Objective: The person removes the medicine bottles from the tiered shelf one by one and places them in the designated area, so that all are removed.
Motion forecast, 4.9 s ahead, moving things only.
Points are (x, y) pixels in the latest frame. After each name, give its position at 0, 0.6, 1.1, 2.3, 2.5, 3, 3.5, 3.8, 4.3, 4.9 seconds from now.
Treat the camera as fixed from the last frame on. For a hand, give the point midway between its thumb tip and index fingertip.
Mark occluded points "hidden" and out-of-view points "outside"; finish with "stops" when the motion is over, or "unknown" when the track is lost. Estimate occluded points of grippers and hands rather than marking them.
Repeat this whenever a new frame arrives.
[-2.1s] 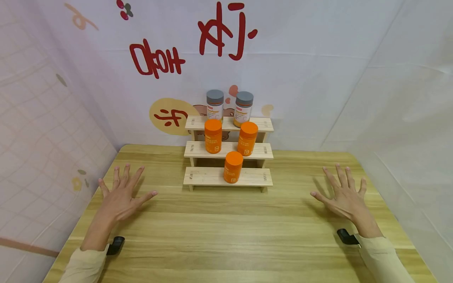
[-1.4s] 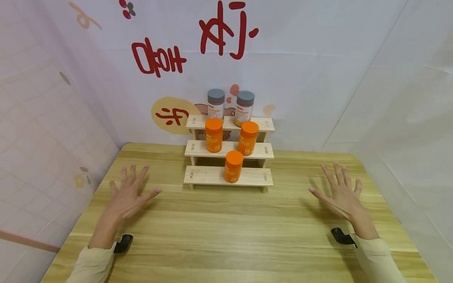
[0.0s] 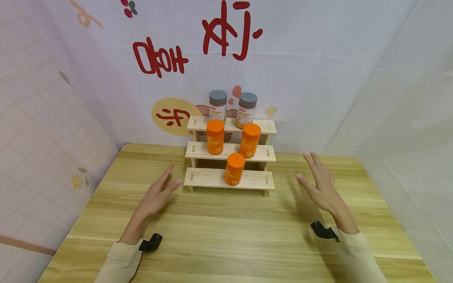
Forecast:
gray-capped white medicine bottle: (246, 110) (246, 110) (246, 110) (246, 110) (246, 110) (246, 110) (246, 110) (246, 111) (246, 111) (258, 111)
left hand: (174, 172) (178, 172) (184, 174) stops
right hand: (302, 166) (295, 158) (294, 152) (273, 125) (270, 121) (262, 109) (251, 103) (245, 101) (241, 105) (252, 105)

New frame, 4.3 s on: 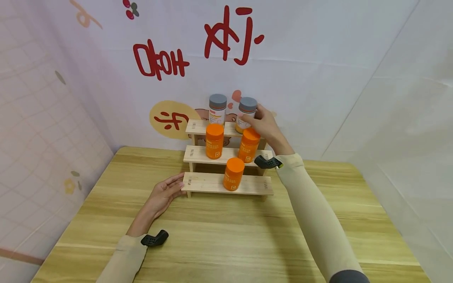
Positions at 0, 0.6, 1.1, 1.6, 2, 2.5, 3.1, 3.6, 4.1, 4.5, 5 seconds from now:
gray-capped white medicine bottle: (246, 115) (258, 115) (274, 118) (287, 125) (295, 133) (296, 148) (296, 160) (296, 164) stops
right hand: (241, 109) (253, 109) (270, 110) (285, 118) (294, 126) (295, 141) (295, 155) (295, 160) (296, 161) (301, 155) (303, 149)

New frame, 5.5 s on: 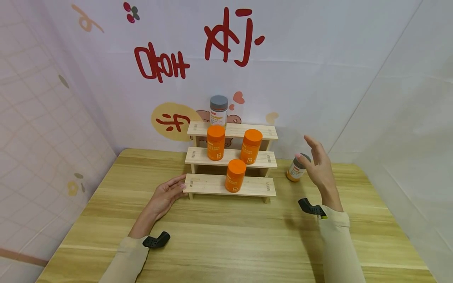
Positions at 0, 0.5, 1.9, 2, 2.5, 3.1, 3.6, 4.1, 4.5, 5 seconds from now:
gray-capped white medicine bottle: (219, 113) (219, 113) (219, 113) (219, 113) (219, 113) (219, 114) (221, 112) (232, 108) (243, 106) (259, 107)
right hand: (302, 145) (289, 142) (247, 106) (243, 105) (226, 103) (214, 111) (215, 109) (227, 103) (238, 101) (255, 101)

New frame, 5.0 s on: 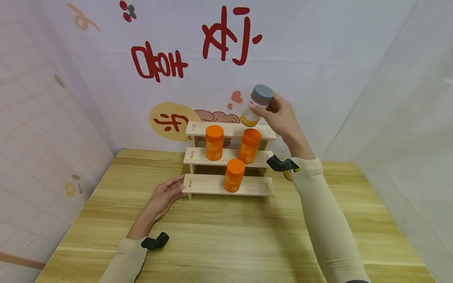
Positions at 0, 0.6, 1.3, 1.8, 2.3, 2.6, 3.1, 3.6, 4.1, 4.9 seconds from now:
gray-capped white medicine bottle: (257, 105) (277, 110) (295, 129) (310, 139) (321, 146) (326, 153) (327, 160) (323, 166) (319, 169) (319, 169)
right hand: (253, 100) (273, 104) (292, 122) (308, 133) (321, 142) (326, 147) (327, 154) (322, 162) (319, 164) (326, 157)

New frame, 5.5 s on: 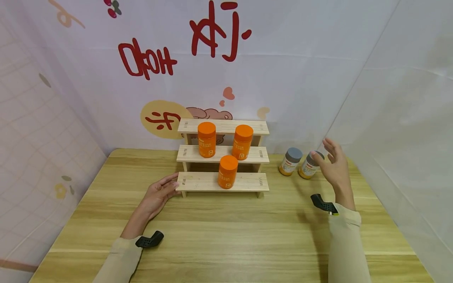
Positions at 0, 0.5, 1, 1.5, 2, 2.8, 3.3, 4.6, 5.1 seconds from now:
orange medicine bottle: (242, 142) (242, 142) (242, 142) (242, 142) (242, 142) (242, 142) (243, 142) (266, 146) (279, 151)
right hand: (323, 144) (312, 141) (293, 143) (277, 145) (262, 145) (240, 139) (239, 139) (263, 143) (276, 148)

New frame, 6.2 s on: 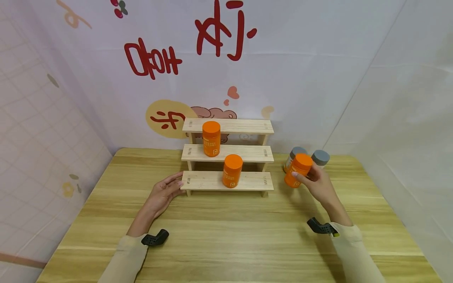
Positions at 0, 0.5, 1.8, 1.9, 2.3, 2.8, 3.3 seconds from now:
orange medicine bottle: (299, 171) (300, 180) stops
right hand: (297, 167) (298, 177) (311, 165) (310, 163) (298, 156) (273, 148) (250, 140)

